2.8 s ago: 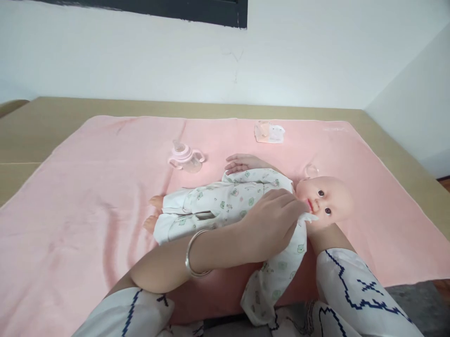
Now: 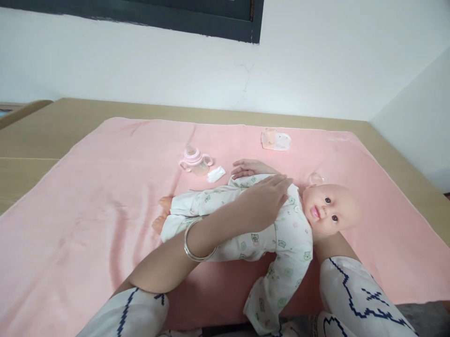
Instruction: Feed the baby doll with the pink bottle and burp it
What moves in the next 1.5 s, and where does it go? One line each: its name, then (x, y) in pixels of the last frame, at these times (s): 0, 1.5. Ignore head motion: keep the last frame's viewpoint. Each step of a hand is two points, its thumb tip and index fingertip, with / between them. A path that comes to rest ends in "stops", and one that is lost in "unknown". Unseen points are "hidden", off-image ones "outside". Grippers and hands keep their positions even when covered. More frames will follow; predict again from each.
baby doll in white patterned pajamas: (255, 234) (257, 225)
left hand: (284, 192)/(291, 185) (302, 201)/(300, 192)
right hand: (241, 167)/(238, 170) (324, 197)/(311, 190)

